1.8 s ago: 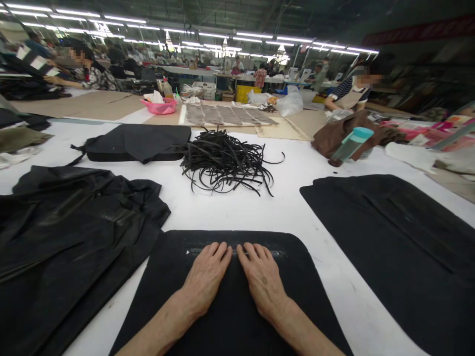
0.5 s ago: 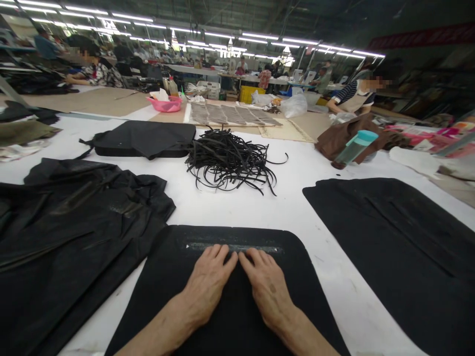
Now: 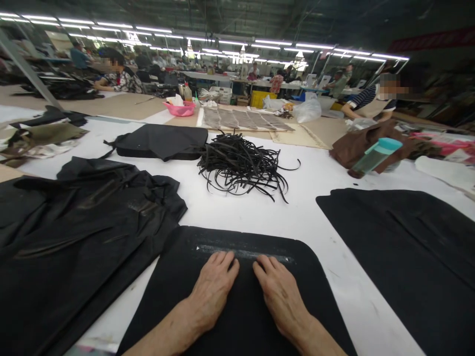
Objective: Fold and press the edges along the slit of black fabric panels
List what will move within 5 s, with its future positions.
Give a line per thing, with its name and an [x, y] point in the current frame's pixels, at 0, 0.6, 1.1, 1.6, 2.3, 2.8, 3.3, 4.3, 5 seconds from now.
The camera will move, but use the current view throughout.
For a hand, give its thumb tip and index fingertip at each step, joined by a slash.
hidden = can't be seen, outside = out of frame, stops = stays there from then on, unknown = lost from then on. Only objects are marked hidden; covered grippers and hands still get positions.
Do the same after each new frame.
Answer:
black fabric panel with slit: [241, 302] [233, 305] [238, 304] [249, 312] [247, 307] [250, 306] [236, 308] [232, 304] [230, 302]
left hand: [227, 275]/[239, 264] [245, 327]/[250, 300] [247, 313]/[254, 288] [248, 287]/[260, 276] [252, 268]/[252, 274] [239, 264]/[239, 266] [209, 255]/[216, 257] [211, 256]/[221, 251] [220, 254]/[223, 261]
right hand: [265, 276]/[253, 271] [251, 242]/[250, 240] [263, 235]/[261, 241] [285, 241]/[279, 250] [267, 232]/[271, 231] [274, 264]/[268, 266] [274, 266]/[264, 269] [242, 257]/[238, 263] [240, 254]/[236, 259]

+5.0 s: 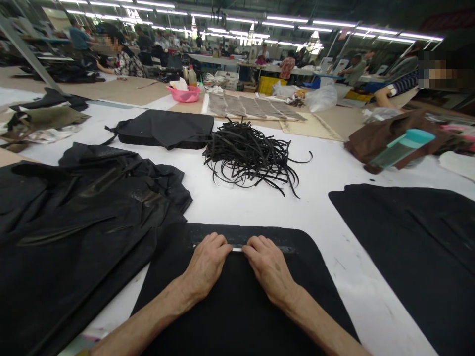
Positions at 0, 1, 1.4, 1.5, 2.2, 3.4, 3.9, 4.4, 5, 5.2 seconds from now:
black fabric panel with slit: [237, 300] [239, 301] [245, 305] [247, 304] [247, 303] [237, 304] [237, 305] [255, 315] [258, 318] [257, 313]
left hand: [227, 250]/[230, 257] [225, 264]/[238, 254] [225, 265]/[241, 255] [225, 265]/[241, 256] [221, 265]/[234, 257] [181, 247]/[192, 250] [216, 277]/[233, 259] [221, 307]/[240, 276] [212, 257]/[220, 263] [212, 248]/[220, 253]
right hand: [248, 251]/[243, 256] [251, 265]/[245, 259] [282, 267]/[272, 258] [289, 268]/[278, 259] [301, 272]/[285, 257] [314, 263]/[303, 254] [248, 267]/[237, 256] [276, 283]/[260, 271] [236, 257]/[231, 259] [231, 256]/[228, 258]

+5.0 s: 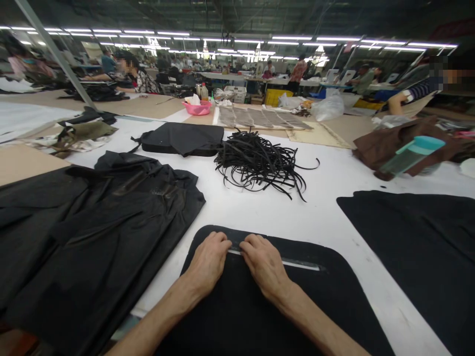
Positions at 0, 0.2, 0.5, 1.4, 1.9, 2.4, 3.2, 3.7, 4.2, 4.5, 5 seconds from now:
black fabric panel with slit: [267, 307] [266, 304] [267, 302] [259, 299] stops
left hand: [225, 249]/[232, 257] [224, 243]/[231, 248] [227, 247]/[232, 251] [226, 243]/[232, 246] [229, 243]/[232, 247] [229, 240]/[230, 247] [226, 237]/[227, 245] [226, 238]/[227, 244] [228, 240]/[232, 240] [234, 254]/[238, 257] [241, 264]/[261, 250]
right hand: [246, 252]/[242, 254] [241, 252]/[238, 253] [242, 251]/[239, 253] [263, 251]/[259, 253] [295, 256]/[289, 254] [298, 253]/[296, 260] stops

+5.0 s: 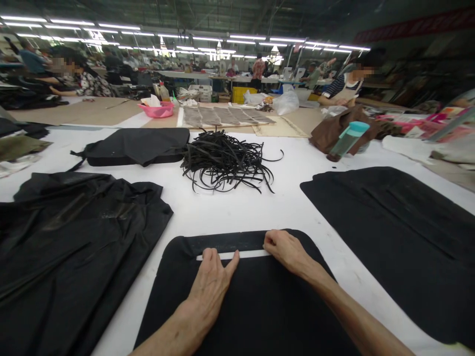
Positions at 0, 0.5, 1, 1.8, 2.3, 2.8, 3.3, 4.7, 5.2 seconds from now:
left hand: [215, 273]/[236, 251] [197, 269]/[212, 252] [209, 268]/[220, 251] [238, 264]/[255, 251] [238, 265]/[257, 250] [251, 265]/[257, 256] [262, 260]/[273, 248] [265, 258]/[282, 245] [252, 301]/[260, 260]
right hand: [270, 245]/[269, 250] [271, 245]/[270, 251] [266, 248]/[264, 253] [265, 248]/[263, 250] [281, 249]/[279, 250] [282, 246]/[281, 250] [281, 246]/[280, 244] [288, 239]/[281, 241] [281, 265]/[263, 252]

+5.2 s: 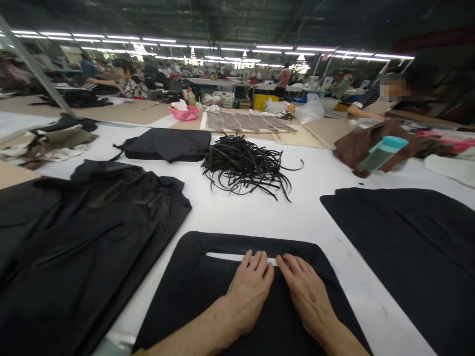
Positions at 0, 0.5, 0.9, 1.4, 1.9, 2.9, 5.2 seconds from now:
black fabric panel with slit: [249, 307] [195, 312] [176, 306] [164, 287] [220, 311] hidden [434, 279]
left hand: [259, 306]/[272, 267] [214, 315]/[232, 272] [217, 296]/[219, 272] [218, 296]/[218, 273] [211, 292]/[219, 274] unknown
right hand: [293, 276]/[275, 260] [275, 271]/[260, 265] [212, 250]/[210, 253] [208, 250]/[211, 251] [224, 236]/[225, 235] [317, 289]/[316, 281] [274, 280]/[264, 278]

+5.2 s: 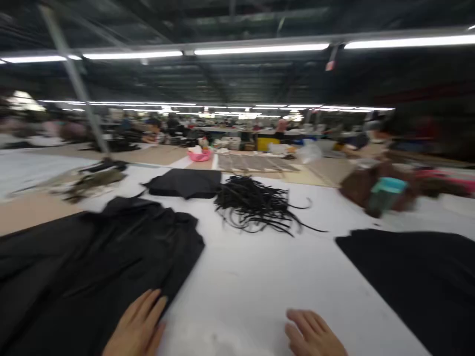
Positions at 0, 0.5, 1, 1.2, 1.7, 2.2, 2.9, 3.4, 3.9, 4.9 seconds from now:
black fabric panel with slit: hidden hidden [154, 288] [176, 296] [211, 319] [244, 316] [243, 329] [253, 325] [254, 335] outside
crumpled bunch of black fabric: [100, 267] [39, 310] [1, 311] [48, 304] [32, 295] [89, 279] stops
left hand: [171, 315]/[172, 298] [132, 297]/[139, 295] [132, 286]/[136, 297] [150, 299]/[154, 312] [74, 230]/[69, 236] [214, 275]/[216, 262] [234, 267]/[234, 269] [240, 272]/[247, 287] [227, 272]/[236, 279] [197, 283]/[190, 299]

